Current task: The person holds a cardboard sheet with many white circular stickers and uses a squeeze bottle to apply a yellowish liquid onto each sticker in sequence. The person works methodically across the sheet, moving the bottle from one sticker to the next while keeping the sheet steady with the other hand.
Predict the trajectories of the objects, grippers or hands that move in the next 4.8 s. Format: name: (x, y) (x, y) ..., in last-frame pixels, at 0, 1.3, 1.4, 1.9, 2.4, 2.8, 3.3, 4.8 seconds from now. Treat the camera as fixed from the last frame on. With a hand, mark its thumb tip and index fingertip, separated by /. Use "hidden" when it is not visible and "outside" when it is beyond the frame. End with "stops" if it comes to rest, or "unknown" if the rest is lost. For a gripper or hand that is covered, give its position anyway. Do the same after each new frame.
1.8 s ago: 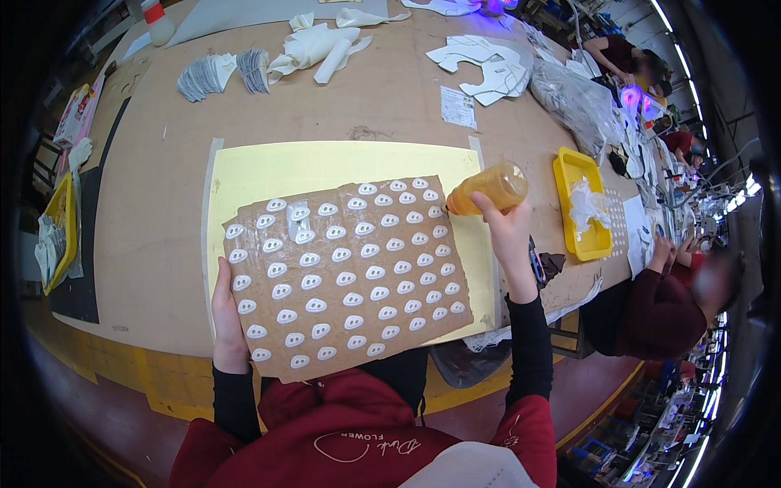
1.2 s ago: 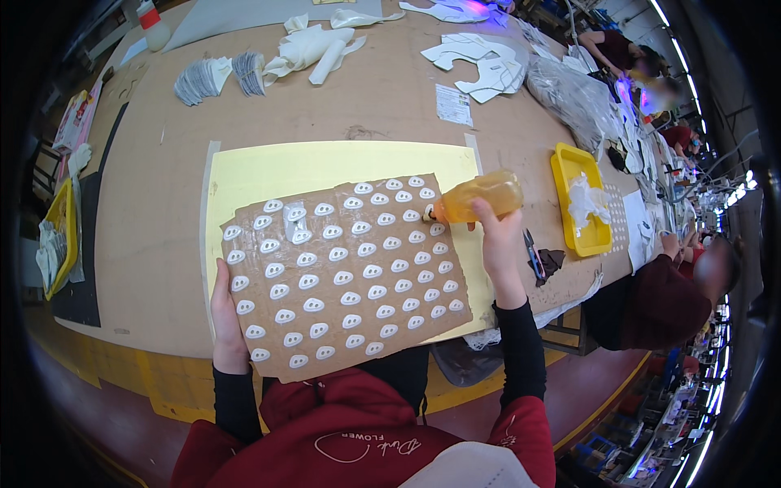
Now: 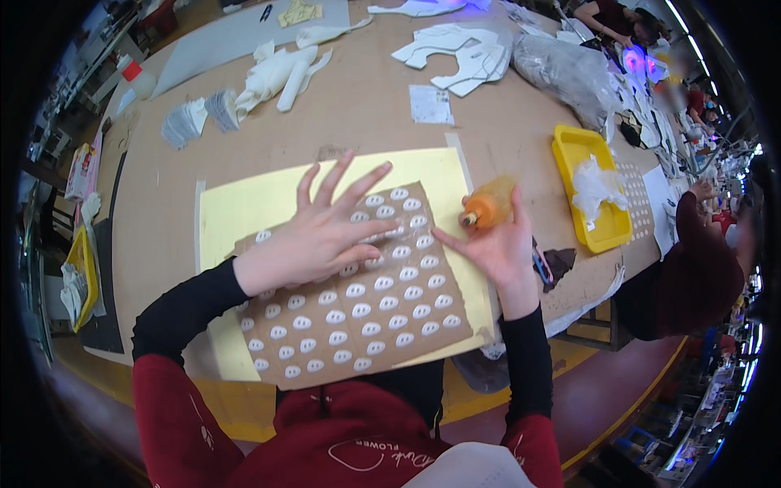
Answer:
squeeze bottle of yellowish liquid with orange cap: (491, 205) (506, 202) (512, 203) (497, 205) (492, 204) (490, 205) (471, 210) (507, 226)
left hand: (375, 255)/(388, 229) (256, 193)/(260, 166) (220, 208)/(219, 183) (221, 262)/(226, 236) (229, 279)/(237, 251) (230, 278)/(236, 252) (230, 280)/(236, 251) (218, 253)/(233, 231)
right hand: (519, 186)/(479, 190) (537, 196)/(503, 189) (536, 199)/(514, 185) (495, 203)/(504, 183) (491, 201)/(501, 183) (485, 203)/(498, 184) (458, 211)/(479, 187) (506, 227)/(519, 200)

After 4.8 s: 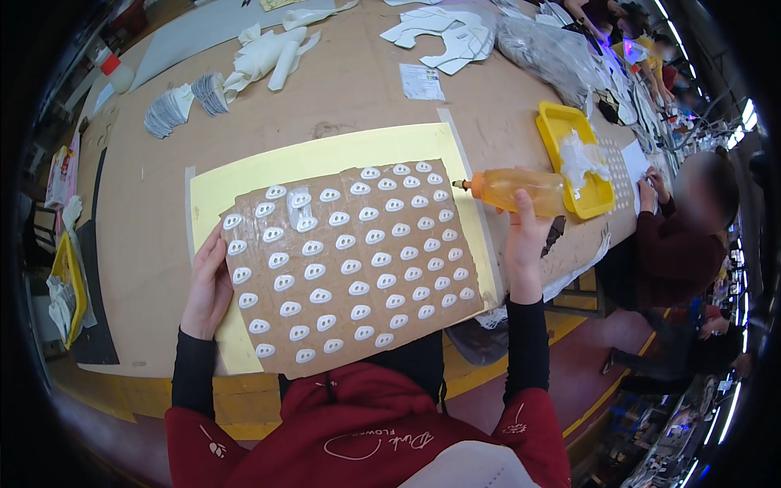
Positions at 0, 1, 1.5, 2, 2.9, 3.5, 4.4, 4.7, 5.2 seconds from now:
squeeze bottle of yellowish liquid with orange cap: (517, 192) (484, 180) (477, 160) (482, 152) (489, 165) (555, 215) (528, 199) (521, 198) (500, 206)
right hand: (519, 192)/(525, 168) (476, 181)/(489, 160) (461, 164)/(470, 146) (469, 155)/(474, 150) (487, 155)/(483, 160) (593, 219)/(561, 196) (533, 198)/(542, 179) (525, 200)/(537, 180) (479, 208)/(517, 180)

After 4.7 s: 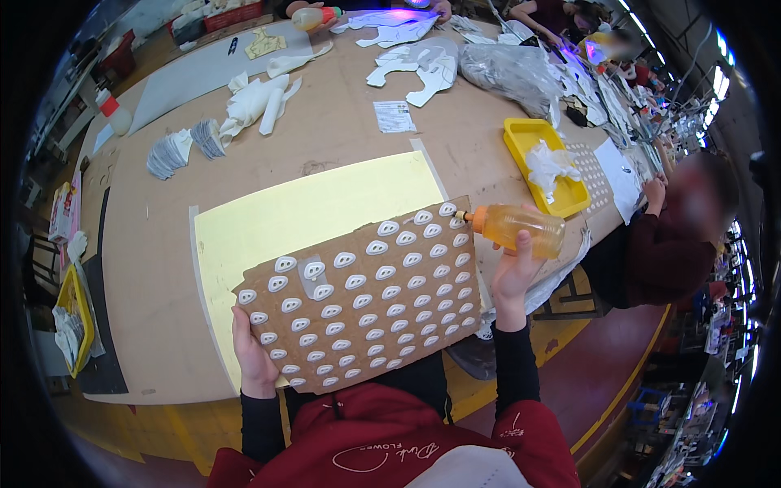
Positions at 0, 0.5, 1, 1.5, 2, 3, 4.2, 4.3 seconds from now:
squeeze bottle of yellowish liquid with orange cap: (519, 228) (501, 240) (504, 214) (511, 214) (512, 217) (507, 218) (516, 321) (516, 322)
right hand: (522, 230)/(530, 208) (483, 246)/(513, 213) (480, 218)/(510, 190) (488, 216)/(516, 189) (493, 217)/(516, 196) (525, 211)/(511, 202) (522, 325)/(527, 299) (521, 327)/(526, 299)

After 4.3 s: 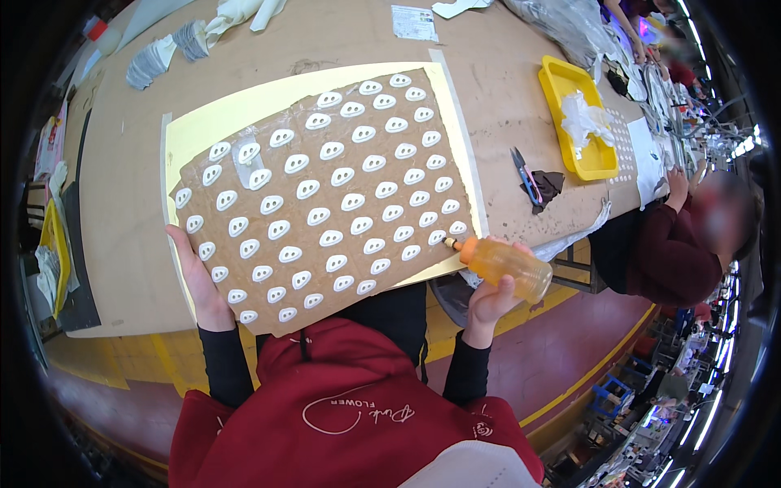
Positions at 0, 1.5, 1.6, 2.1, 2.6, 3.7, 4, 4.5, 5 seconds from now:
squeeze bottle of yellowish liquid with orange cap: (505, 267) (498, 259) (501, 260) (507, 261) (498, 248) (513, 262) (506, 249) (500, 249) (483, 260)
right hand: (509, 275)/(523, 244) (479, 268)/(515, 234) (485, 266)/(519, 234) (503, 263)/(526, 237) (519, 242)/(507, 225) (527, 275)/(524, 235) (507, 253)/(523, 227) (496, 254)/(518, 226) (461, 272)/(502, 233)

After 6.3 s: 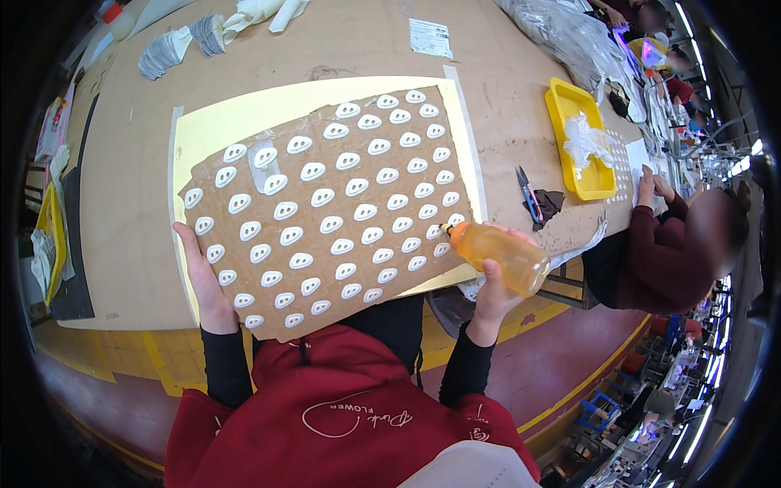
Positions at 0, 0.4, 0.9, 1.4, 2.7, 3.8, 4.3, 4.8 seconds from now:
squeeze bottle of yellowish liquid with orange cap: (499, 256) (503, 257) (508, 249) (503, 243) (501, 245) (485, 241) (496, 240) (501, 242)
right hand: (480, 257)/(518, 230) (490, 256)/(523, 235) (508, 246)/(524, 227) (509, 244)/(519, 218) (500, 247)/(519, 224) (458, 246)/(502, 213) (473, 242)/(514, 215) (486, 242)/(517, 221)

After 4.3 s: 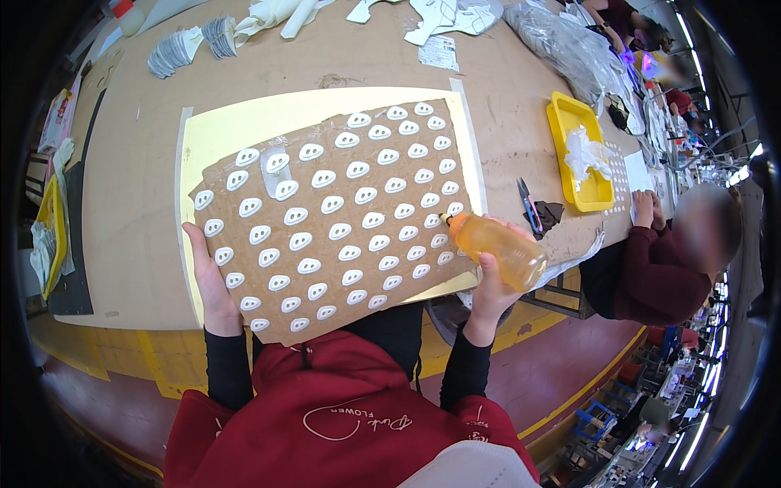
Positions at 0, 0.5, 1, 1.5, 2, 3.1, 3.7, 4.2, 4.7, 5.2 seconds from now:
squeeze bottle of yellowish liquid with orange cap: (498, 249) (503, 251) (501, 247) (492, 237) (546, 262) (487, 239) (485, 227) (500, 225) (502, 231) (525, 232)
right hand: (476, 250)/(515, 225) (488, 251)/(518, 230) (497, 243)/(518, 225) (495, 237)/(510, 216) (575, 273)/(546, 229) (470, 243)/(500, 216) (460, 228)/(501, 201) (480, 224)/(515, 205) (486, 229)/(517, 210) (559, 238)/(522, 206)

